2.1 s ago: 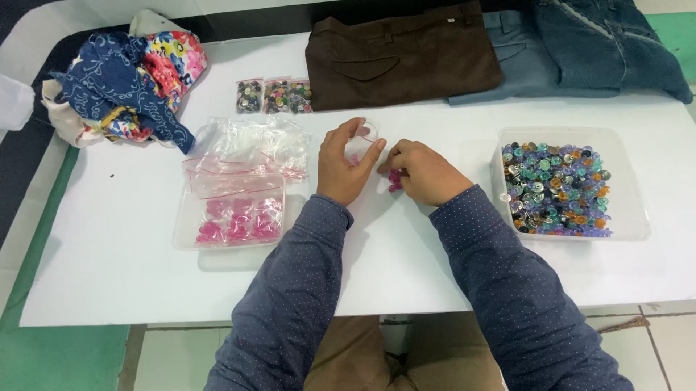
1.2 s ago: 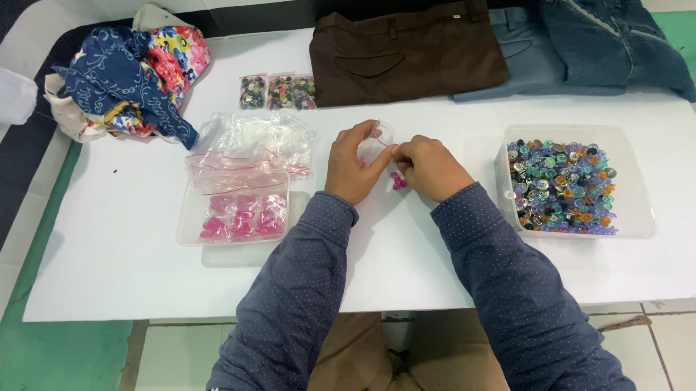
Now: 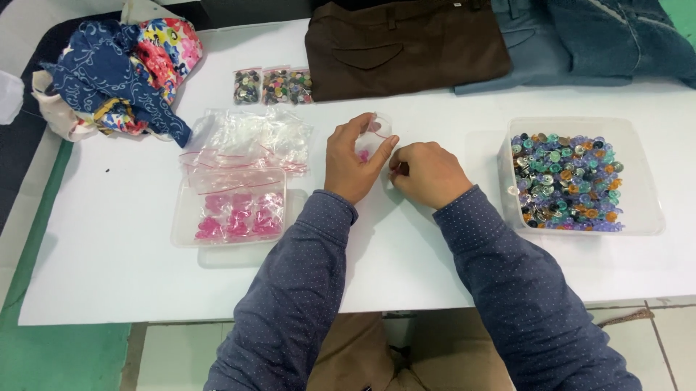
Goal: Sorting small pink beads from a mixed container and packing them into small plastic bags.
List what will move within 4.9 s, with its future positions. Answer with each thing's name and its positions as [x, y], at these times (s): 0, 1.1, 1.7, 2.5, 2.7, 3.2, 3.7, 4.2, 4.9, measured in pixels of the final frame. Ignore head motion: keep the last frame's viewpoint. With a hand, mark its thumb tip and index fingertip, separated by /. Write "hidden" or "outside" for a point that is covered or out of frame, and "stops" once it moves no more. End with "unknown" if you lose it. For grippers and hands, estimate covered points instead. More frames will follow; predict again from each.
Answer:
small clear zip bag: [371, 139] [376, 138] [370, 136] [382, 145] [396, 153] [385, 163] [371, 161] [252, 216] [264, 219]
small bunch of pink beads: [397, 174] [402, 180] [398, 178] [374, 156] [395, 173] [384, 184] [319, 204] [233, 230] [260, 221]
left hand: [395, 139]/[375, 119] [398, 141]/[379, 115] [394, 138]/[371, 114] [404, 155]/[388, 123] [395, 150]/[386, 117] [376, 144]/[378, 140] [361, 161]/[357, 143] [247, 214]/[253, 210] [253, 232]/[255, 231]
right hand: [399, 177]/[396, 167] [405, 121]/[403, 111] [401, 185]/[397, 177] [394, 146]/[394, 143] [399, 137]/[398, 133] [386, 153]/[390, 138] [369, 178]/[373, 171] [277, 195]/[263, 195] [267, 216]/[262, 209]

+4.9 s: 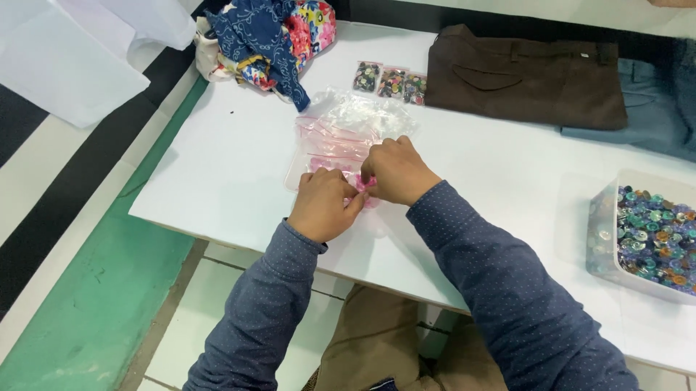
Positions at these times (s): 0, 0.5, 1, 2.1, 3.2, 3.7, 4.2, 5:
left hand: [362, 197]/[357, 198] [365, 195]/[357, 202] [406, 208]/[404, 199] [648, 232]/[658, 214] [620, 211]/[651, 205] [618, 205]/[651, 198] [623, 205]/[654, 200] [638, 227]/[672, 209]
right hand: [369, 190]/[365, 182] [367, 172]/[367, 170] [413, 183]/[411, 183] [676, 256]/[673, 234] [680, 246]/[640, 228] outside/[686, 227] outside/[663, 222] [656, 267]/[621, 275]

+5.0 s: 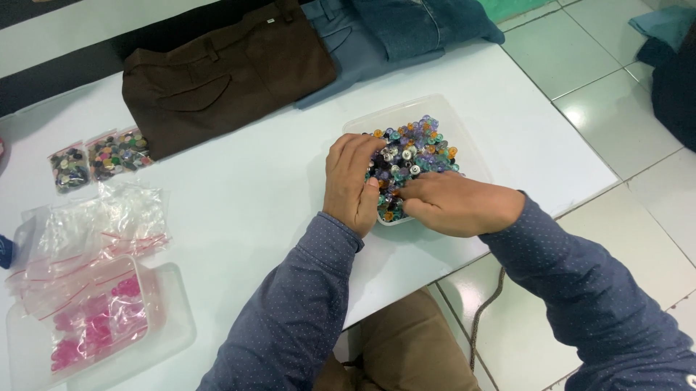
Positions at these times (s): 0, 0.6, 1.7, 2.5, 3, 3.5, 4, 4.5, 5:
left hand: [373, 178]/[387, 143] [373, 183]/[381, 137] [370, 180]/[382, 149] [364, 172]/[371, 158] [369, 173]/[372, 166] [371, 173]/[375, 152] [378, 178]/[382, 165] [373, 175]/[377, 161] [379, 164]/[385, 157]
right hand: [403, 205]/[401, 214] [394, 179]/[393, 158] [429, 152]/[410, 128] [420, 159]/[393, 143] [430, 148]/[420, 127] [431, 161]/[403, 148] [436, 158]/[412, 155] [417, 170]/[411, 155] [409, 150]/[401, 140]

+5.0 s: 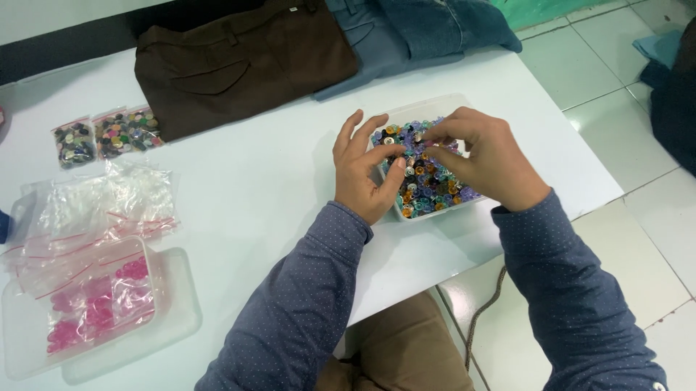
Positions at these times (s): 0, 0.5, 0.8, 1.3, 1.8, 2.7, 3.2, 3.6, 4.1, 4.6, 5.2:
pink bead: [423, 144] [388, 139] [381, 137] [381, 137] [381, 139] [309, 167] [272, 189] stops
pink bead: hidden hidden hidden hidden [420, 146] [328, 168] [278, 189] stops
left hand: [400, 162]/[405, 155] [391, 142]/[391, 142] [384, 139]/[380, 136] [385, 141]/[382, 138] [386, 144]/[381, 140] [313, 171]/[311, 163] [274, 191]/[270, 185] [270, 199]/[263, 184] [270, 211]/[261, 197] [372, 236]/[379, 213] [396, 183]/[407, 174]
right hand: [430, 150]/[423, 139] [394, 150]/[388, 135] [418, 156]/[412, 149] [426, 156]/[418, 143] [422, 150]/[420, 142] [330, 181]/[327, 170] [283, 193]/[279, 183] [295, 197]/[288, 186] [329, 261]/[325, 240] [447, 272]/[433, 250] [433, 198]/[436, 216]

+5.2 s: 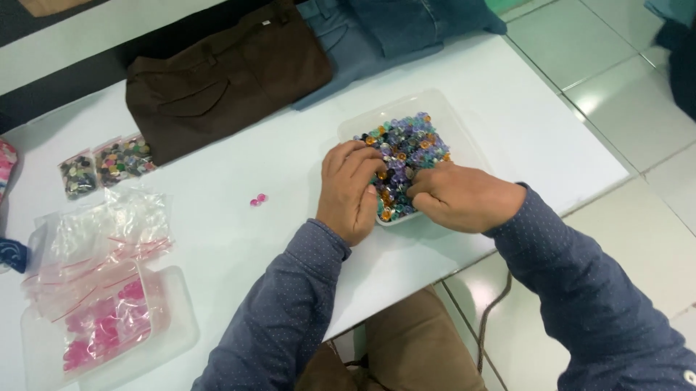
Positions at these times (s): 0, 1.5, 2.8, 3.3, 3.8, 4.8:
left hand: [370, 187]/[383, 176] [374, 191]/[379, 192] [371, 186]/[383, 180] [371, 186]/[382, 182] [386, 176]/[389, 171] [377, 175]/[385, 166]
right hand: [410, 198]/[419, 215] [422, 181]/[415, 171] [411, 180]/[401, 167] [424, 178]/[414, 162] [394, 172]/[384, 157] [439, 166]/[422, 160]

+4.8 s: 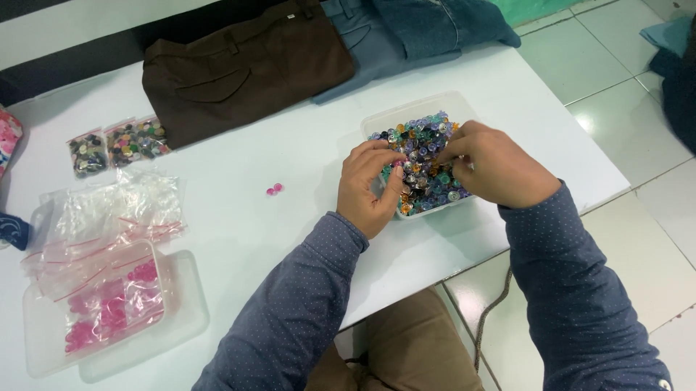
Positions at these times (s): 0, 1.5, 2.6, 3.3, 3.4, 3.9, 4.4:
pink bead: [399, 163] [381, 155] [280, 200] [274, 201] [272, 203] hidden hidden
pink bead: hidden [414, 158] [281, 201] [278, 203] [279, 205] hidden hidden
left hand: [399, 168]/[405, 160] [384, 161]/[386, 150] [285, 205]/[282, 198] [279, 208]/[268, 200] [277, 209]/[265, 199] [272, 212]/[269, 193] [273, 214]/[270, 199]
right hand: [456, 164]/[438, 158] [410, 161]/[416, 156] [284, 207]/[287, 200] [284, 211]/[281, 199] [285, 209]/[281, 192] [285, 211]/[274, 194] [285, 215]/[271, 197]

